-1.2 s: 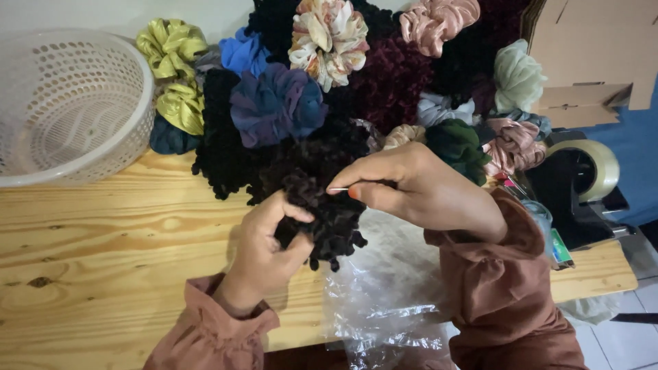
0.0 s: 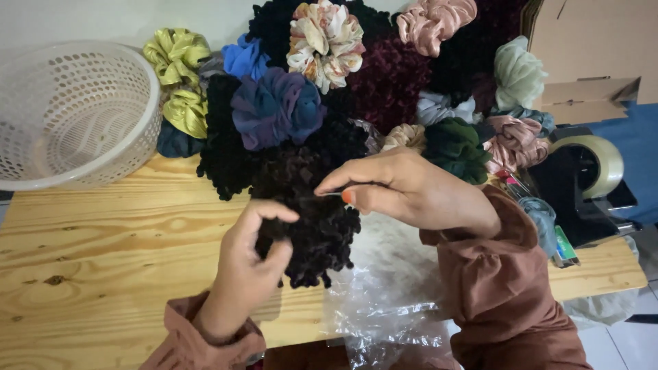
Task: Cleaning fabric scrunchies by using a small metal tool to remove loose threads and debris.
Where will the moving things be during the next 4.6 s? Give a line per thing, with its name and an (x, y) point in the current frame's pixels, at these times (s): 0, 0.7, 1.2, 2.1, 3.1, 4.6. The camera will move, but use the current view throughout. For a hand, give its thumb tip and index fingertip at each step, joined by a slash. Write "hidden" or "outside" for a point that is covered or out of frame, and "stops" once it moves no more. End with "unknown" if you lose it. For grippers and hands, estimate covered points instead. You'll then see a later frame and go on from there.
dark brown fuzzy scrunchie: (305, 219) (289, 219) (282, 234) (281, 235) (284, 235) (281, 229)
small metal tool: (334, 193) (317, 206) (302, 228) (300, 233) (300, 222) (303, 223)
left hand: (281, 240)/(292, 220) (273, 251)/(274, 238) (269, 231)/(247, 221) (264, 252)/(260, 244) (267, 252)/(270, 238) (283, 254)/(279, 254)
right hand: (346, 194)/(318, 189) (329, 205)/(302, 200) (313, 226)/(289, 223) (310, 232)/(285, 224) (311, 220)/(292, 217) (312, 226)/(283, 216)

